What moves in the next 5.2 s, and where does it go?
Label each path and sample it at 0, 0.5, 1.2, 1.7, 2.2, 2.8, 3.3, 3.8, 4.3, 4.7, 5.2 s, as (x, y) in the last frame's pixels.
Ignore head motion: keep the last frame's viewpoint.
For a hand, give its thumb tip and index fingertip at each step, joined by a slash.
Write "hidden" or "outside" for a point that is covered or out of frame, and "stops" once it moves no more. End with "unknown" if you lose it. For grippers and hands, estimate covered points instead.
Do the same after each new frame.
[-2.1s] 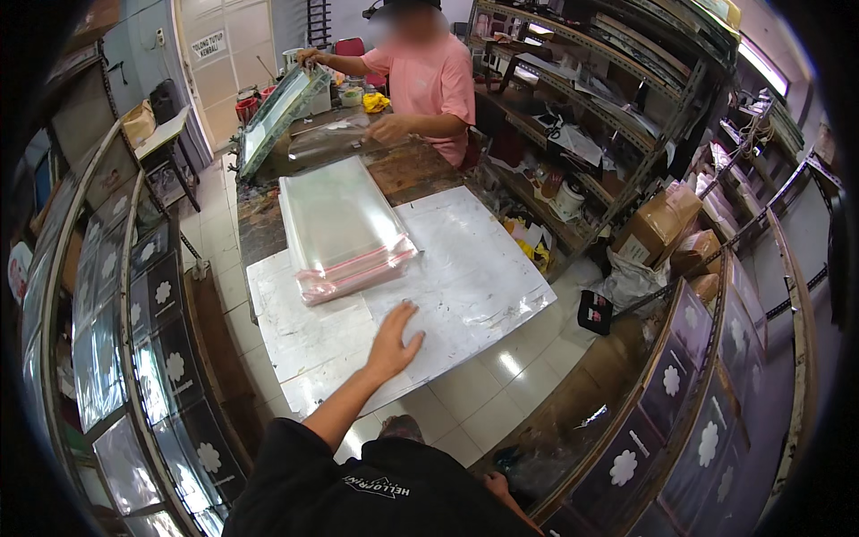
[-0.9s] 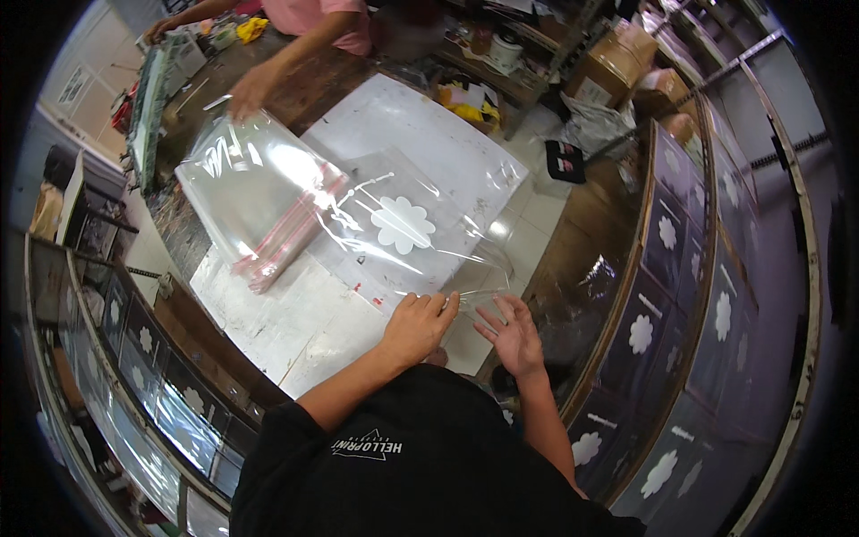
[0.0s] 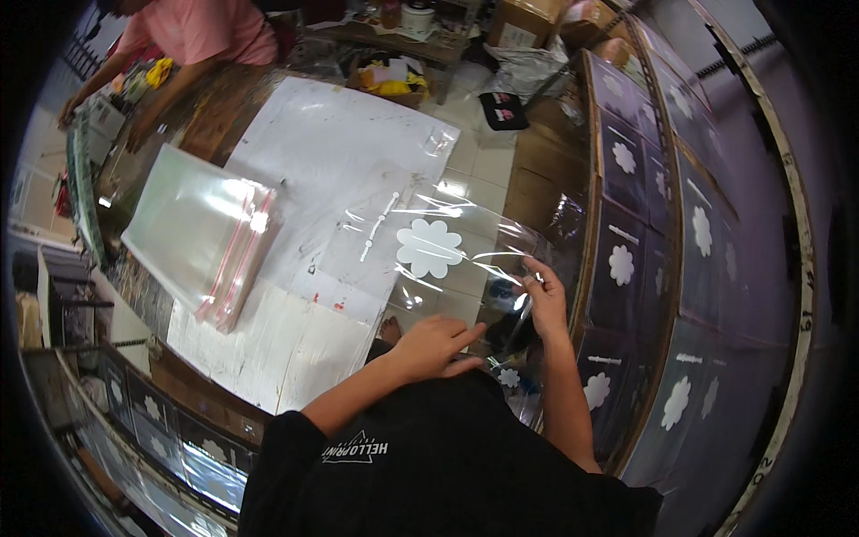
clear plastic bag with white flower print: (429, 248) (501, 255) (559, 251) (633, 263) (664, 291) (666, 294) (664, 290) hidden hidden hidden hidden
left hand: (477, 361)/(482, 328) (402, 314)/(406, 295) (354, 278)/(355, 263) (353, 272)/(338, 270) (341, 273)/(321, 267) (343, 272)/(320, 266) (350, 269)/(327, 265) (350, 273)/(336, 265) (370, 279)/(366, 266) (382, 268)/(376, 256) (245, 241)/(208, 226)
right hand: (526, 279)/(525, 259) (585, 298)/(595, 272) (598, 271)/(608, 238) (657, 319)/(671, 310) (666, 346)/(679, 346) (668, 348)/(681, 347) (656, 348)/(660, 345) (611, 267)/(628, 260) (607, 264)/(619, 252) (541, 235)/(544, 223) (481, 261)/(478, 248)

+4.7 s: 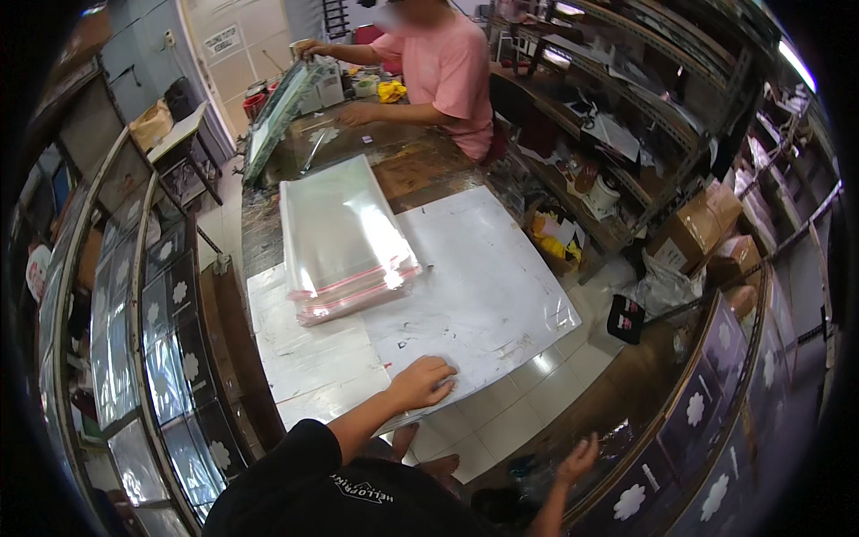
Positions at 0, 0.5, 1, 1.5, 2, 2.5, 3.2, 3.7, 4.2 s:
clear plastic bag with white flower print: (329, 137) (329, 137) (369, 233) (487, 389) (605, 452) (635, 500) (631, 501) stops
left hand: (450, 384)/(454, 373) (374, 284)/(358, 250) (373, 293)/(377, 286) (472, 457)/(501, 447) (438, 388)/(452, 371) (414, 382)/(421, 364) (416, 382)/(422, 364) (420, 381)/(425, 363) (416, 388)/(422, 371)
right hand: (584, 442)/(594, 434) (524, 433)/(529, 421) (495, 446)/(501, 435) (516, 428)/(521, 412) (624, 489)/(645, 480) outside outside outside (590, 518)/(602, 516)

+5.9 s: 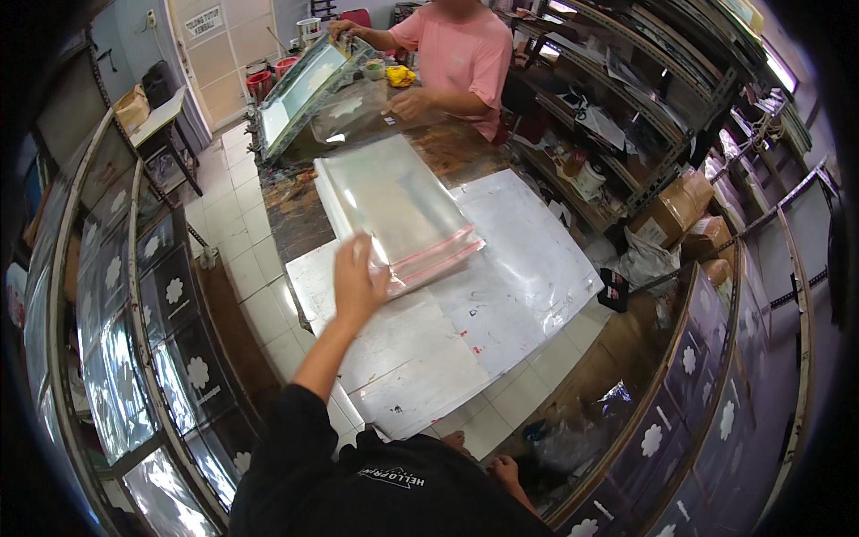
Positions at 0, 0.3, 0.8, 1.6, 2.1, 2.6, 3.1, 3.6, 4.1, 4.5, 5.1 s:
clear plastic bag with white flower print: (346, 109) (388, 162) (495, 292) (532, 412) (582, 524) outside outside outside hidden hidden hidden
left hand: (389, 275)/(377, 246) (377, 210)/(387, 183) (457, 354)/(492, 352) (476, 468)/(518, 463) (451, 374)/(462, 352) (458, 382)/(467, 355) (451, 379)/(461, 350) (458, 380)/(466, 352) (442, 388)/(460, 368) (452, 387)/(461, 367) (337, 307)/(339, 296)
right hand: (492, 457)/(492, 457) (484, 464)/(485, 463) (531, 410)/(533, 386) (557, 453)/(571, 435) outside outside outside outside (568, 512)/(575, 506) (485, 439)/(486, 430) (467, 467)/(468, 466)

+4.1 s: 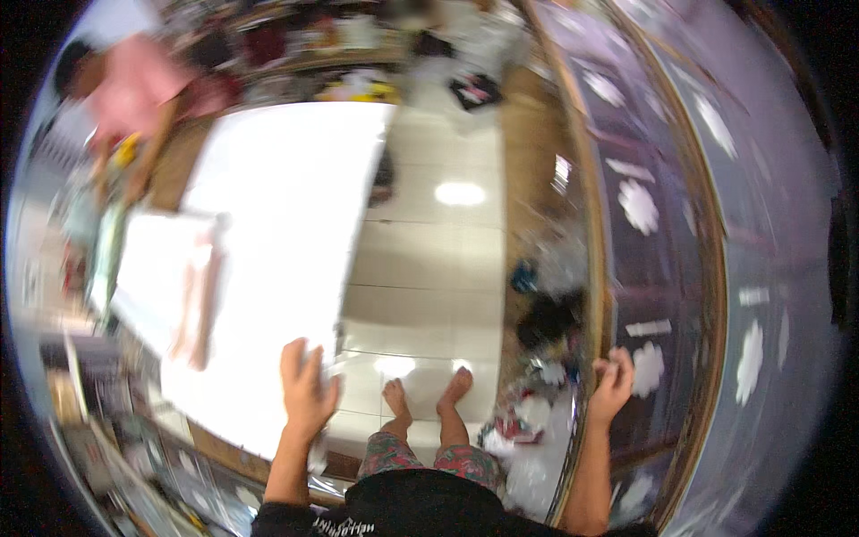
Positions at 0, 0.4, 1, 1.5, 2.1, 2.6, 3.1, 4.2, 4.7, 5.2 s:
clear plastic bag with white flower print: hidden (79, 274) (79, 274) (79, 274) (160, 289) (279, 395) (503, 388) (635, 360) (636, 360) (646, 366)
left hand: (328, 379)/(318, 349) (313, 386)/(299, 360) (200, 398)/(194, 388) (133, 316)/(97, 304) (212, 339)/(214, 317) (344, 446)/(379, 446) (361, 429)/(367, 406) (325, 394)/(317, 373) (324, 394)/(318, 372) unknown
right hand: (612, 367)/(615, 354) (438, 374)/(435, 361) (475, 390)/(478, 385) (466, 396)/(469, 390) (426, 396)/(430, 377) (376, 397)/(373, 372) (589, 389)/(617, 352) (630, 413)/(631, 412) (630, 415)/(633, 416) (627, 428)/(633, 428)

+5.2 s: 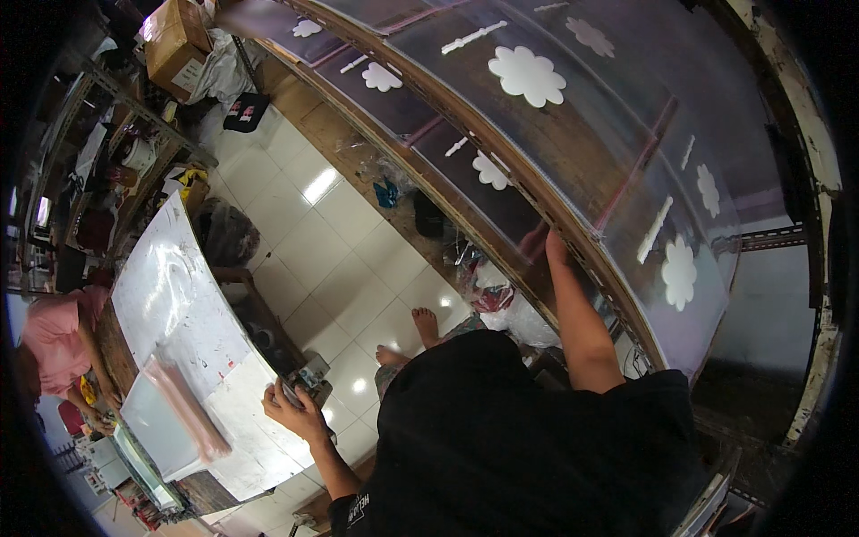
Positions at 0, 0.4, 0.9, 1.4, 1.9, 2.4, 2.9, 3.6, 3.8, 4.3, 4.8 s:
clear plastic bag with white flower print: hidden hidden hidden hidden (140, 531) (140, 531) (138, 468) (245, 403) (295, 377) (552, 315) (633, 267)
right hand: (552, 221)/(560, 217) (513, 219)/(512, 204) (373, 284)/(368, 279) (410, 320)/(410, 315) (386, 327)/(385, 318) (390, 318)/(389, 310) (414, 318)/(414, 314) (319, 343)/(307, 334) (411, 322)/(399, 316) (625, 284)/(622, 280) (661, 222)/(659, 222)

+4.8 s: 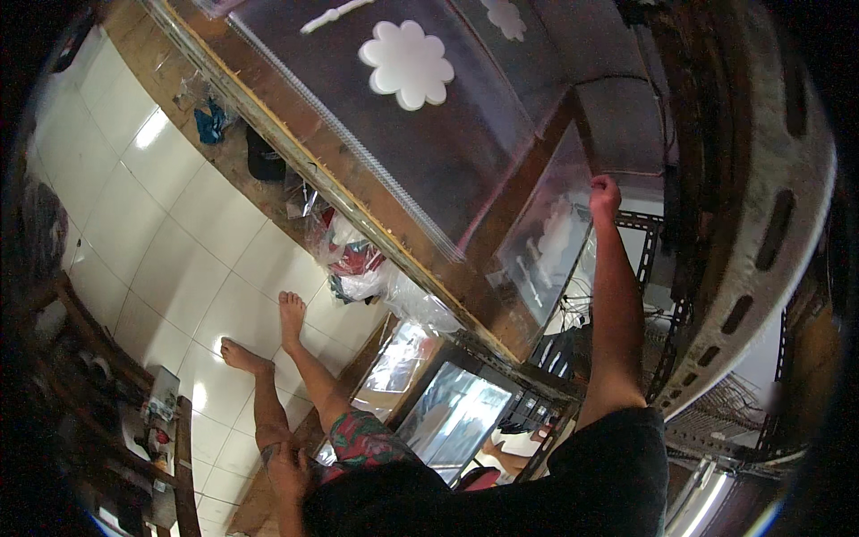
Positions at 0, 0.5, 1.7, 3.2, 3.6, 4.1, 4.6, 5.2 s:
left hand: (303, 455)/(287, 437) (303, 447)/(288, 433) (327, 462)/(304, 438) unknown
right hand: (594, 183)/(591, 181) (598, 164)/(597, 166) (460, 265)/(451, 255) (243, 391)/(237, 371) (247, 394)/(242, 377) (249, 405)/(245, 392) (247, 430)/(246, 417) unknown

